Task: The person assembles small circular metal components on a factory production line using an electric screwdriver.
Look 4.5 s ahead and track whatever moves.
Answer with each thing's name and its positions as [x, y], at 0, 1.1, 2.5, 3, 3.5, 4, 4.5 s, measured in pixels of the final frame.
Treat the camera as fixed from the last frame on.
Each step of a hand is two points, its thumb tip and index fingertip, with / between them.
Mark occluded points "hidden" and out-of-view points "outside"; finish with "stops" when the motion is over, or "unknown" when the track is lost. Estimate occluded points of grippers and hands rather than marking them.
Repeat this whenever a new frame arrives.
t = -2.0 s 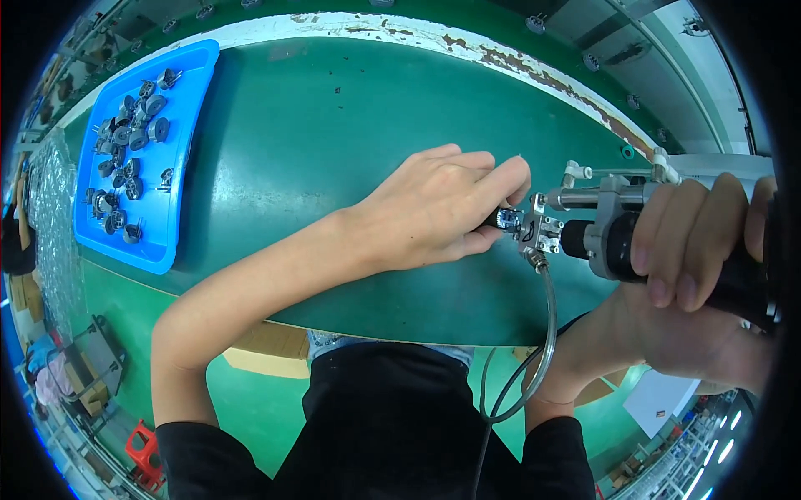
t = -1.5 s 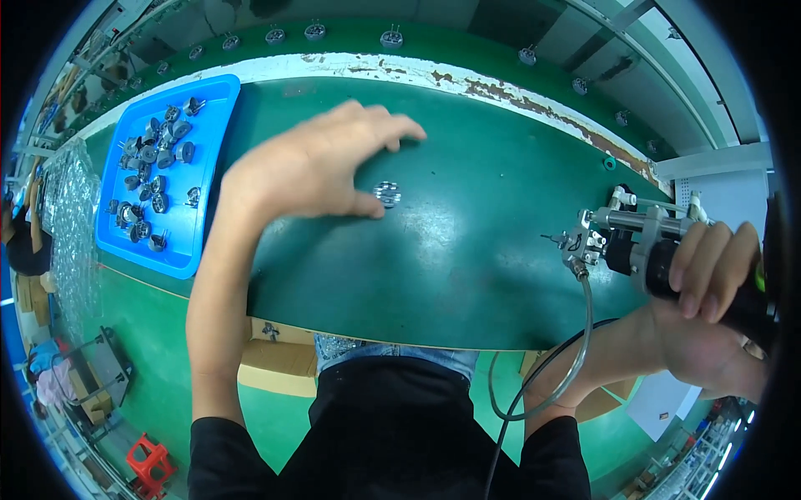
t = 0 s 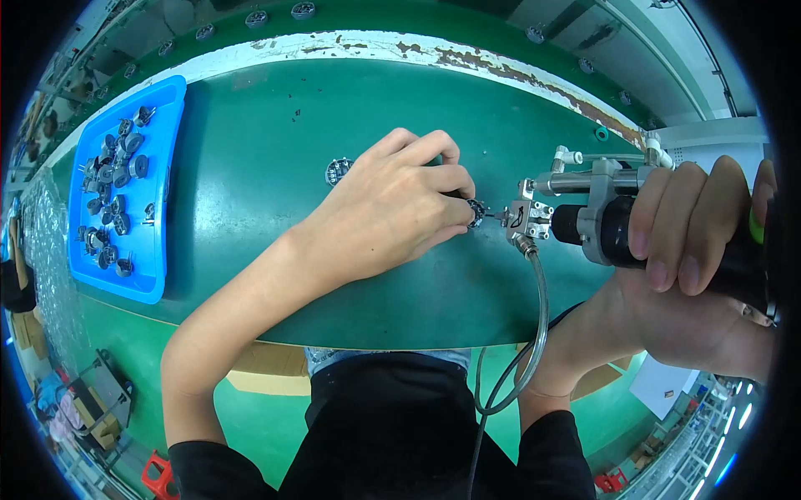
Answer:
black and green electric screwdriver with screw feeder: [616, 230] [620, 234] [661, 261] [627, 244] [610, 234] [601, 226] [672, 248]

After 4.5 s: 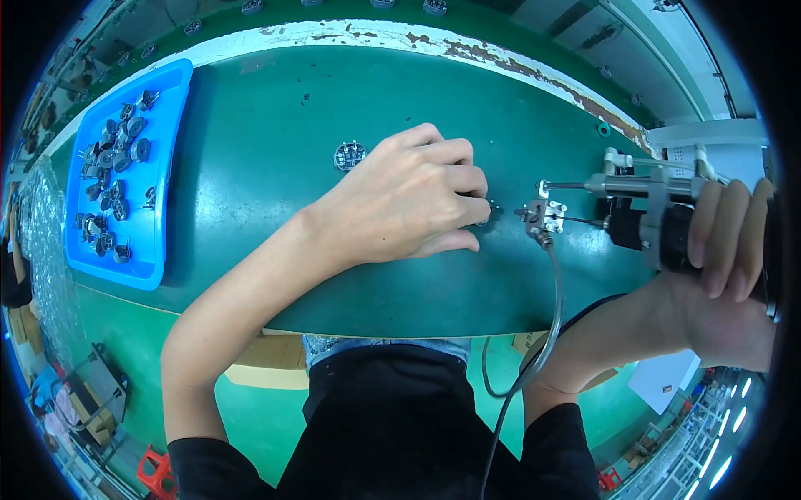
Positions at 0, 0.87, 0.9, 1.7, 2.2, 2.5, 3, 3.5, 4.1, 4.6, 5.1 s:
black and green electric screwdriver with screw feeder: [676, 236] [608, 202] [607, 202] [598, 192] [638, 213] [697, 248] [683, 235] [677, 239] [633, 212] [623, 206] [631, 211]
small round metal component: [484, 210] [485, 211] [485, 212] [483, 211] [481, 212] [450, 198] [330, 201] stops
small round metal component: outside outside outside outside outside outside outside [528, 161] [500, 203] stops
left hand: [463, 233]/[458, 217] [471, 224]/[512, 165] [472, 224]/[512, 164] [471, 222]/[519, 147] [472, 223]/[526, 130] [445, 213]/[507, 156] [398, 13]/outside [472, 171]/[478, 161] [471, 228]/[478, 216] stops

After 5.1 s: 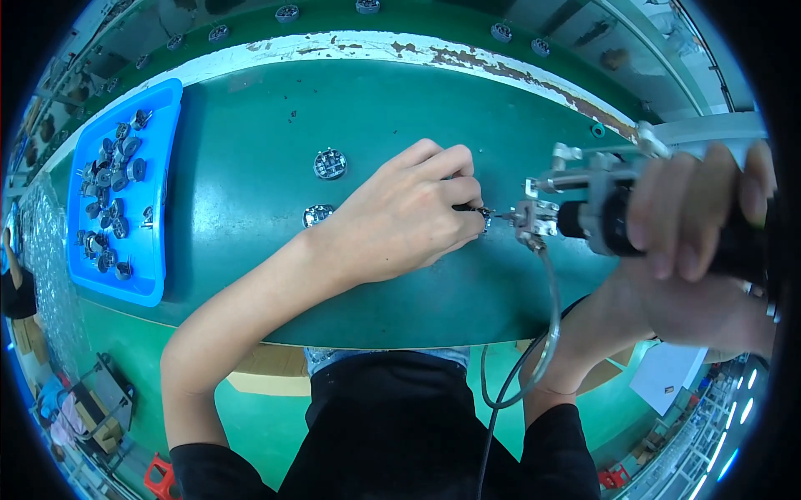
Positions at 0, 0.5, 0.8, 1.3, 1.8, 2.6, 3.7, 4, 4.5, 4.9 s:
black and green electric screwdriver with screw feeder: [618, 221] [625, 250] [601, 241] [597, 237] [588, 225] [687, 269] [624, 241] [617, 237] [610, 228] [672, 279]
small round metal component: [482, 220] [482, 226] [481, 223] [473, 224] [479, 224] [457, 222] hidden hidden hidden hidden
small round metal component: [367, 5] [367, 5] [367, 5] [367, 5] [367, 5] [447, 9] [487, 222] [487, 223] [489, 222] [478, 223]
left hand: [460, 237]/[470, 224] [459, 235]/[484, 210] [457, 233]/[476, 208] [457, 233]/[467, 210] [463, 231]/[470, 204] [436, 22]/[436, 16] [453, 246]/[465, 234] [453, 246]/[465, 234] [458, 247]/[464, 235] [470, 246]/[486, 212]

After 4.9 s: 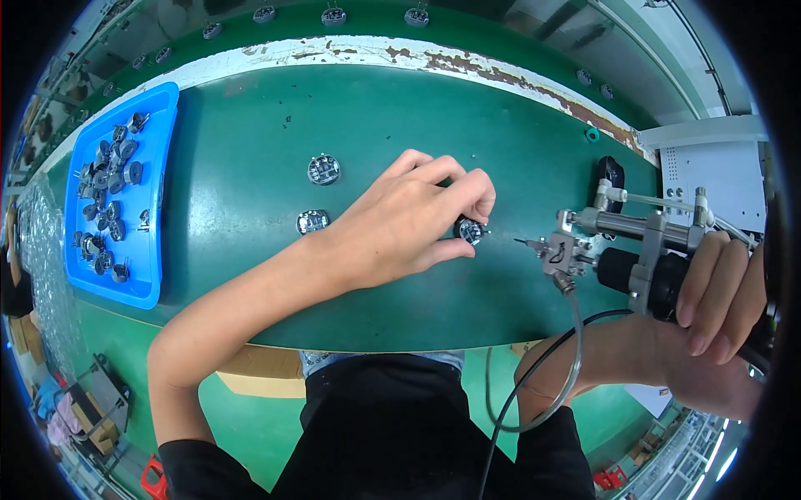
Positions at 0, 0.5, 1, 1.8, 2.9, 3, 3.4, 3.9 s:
black and green electric screwdriver with screw feeder: [666, 285] [602, 253] [600, 248] [579, 247] [655, 346] [657, 329] [673, 314] [680, 313]
left hand: [465, 251]/[481, 217] [465, 252]/[512, 186] [468, 251]/[514, 181] [472, 242]/[517, 166] [189, 345]/[181, 348] [216, 317]/[206, 309] [415, 202]/[419, 130] [323, 47]/[298, 9]

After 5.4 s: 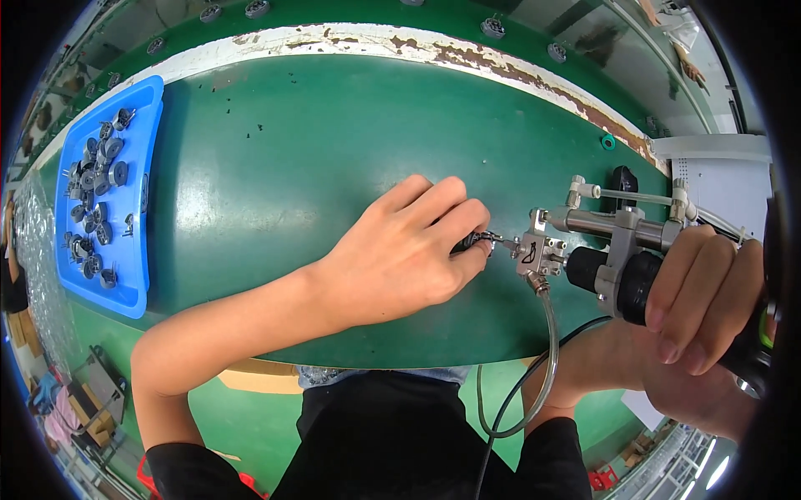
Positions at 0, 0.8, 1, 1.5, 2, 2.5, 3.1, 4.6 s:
black and green electric screwdriver with screw feeder: [638, 286] [631, 275] [632, 278] [655, 323] [641, 291] [631, 279] [620, 270] [657, 277]
small round metal component: [477, 240] [477, 240] [477, 237] [487, 241] [487, 240] [487, 240] [486, 239] [471, 279]
small round metal component: [258, 7] [258, 7] [258, 7] [258, 7] hidden hidden hidden [491, 231]
left hand: [463, 256]/[464, 253] [463, 258]/[464, 254] [461, 258]/[465, 254] [471, 257]/[508, 213] [465, 257]/[506, 212] [468, 255]/[503, 210] [473, 255]/[499, 193] [459, 245]/[471, 231]
right hand: [705, 380]/[732, 336] [723, 385]/[720, 361] [736, 386]/[716, 364] [687, 411]/[703, 399] [645, 382]/[680, 373] [636, 376]/[681, 362] [697, 396]/[749, 324] unknown

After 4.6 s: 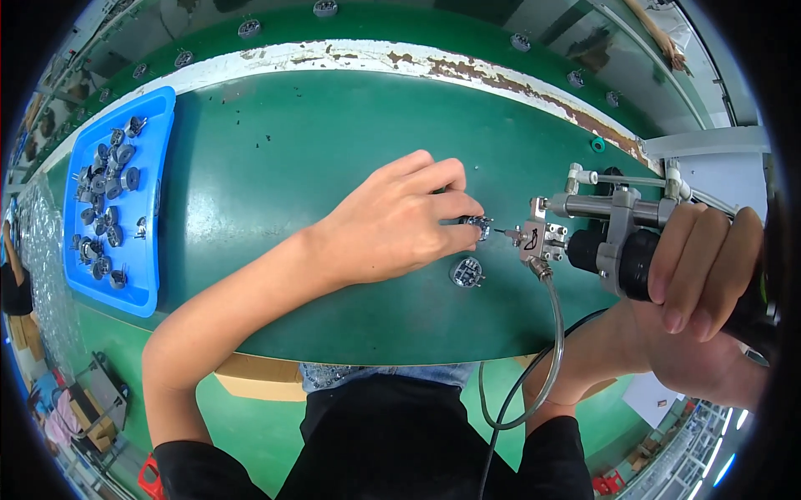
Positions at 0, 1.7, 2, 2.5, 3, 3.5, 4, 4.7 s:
black and green electric screwdriver with screw feeder: [637, 264] [704, 295] [667, 267] [624, 239] [609, 230] [601, 215] [704, 284] [694, 273]
small round metal component: [477, 227] [474, 231] [478, 226] [474, 230] [473, 227] [475, 228] [443, 237] [393, 251]
left hand: [455, 248]/[466, 234] [460, 249]/[486, 216] [468, 246]/[506, 197] [470, 244]/[511, 183] [473, 242]/[511, 181] [473, 242]/[513, 171] [484, 266]/[514, 212] [385, 24]/outside
right hand: [704, 357]/[765, 283] [740, 323]/[719, 336] [727, 309]/[706, 327] [731, 299]/[703, 311] [737, 272]/[695, 291] unknown

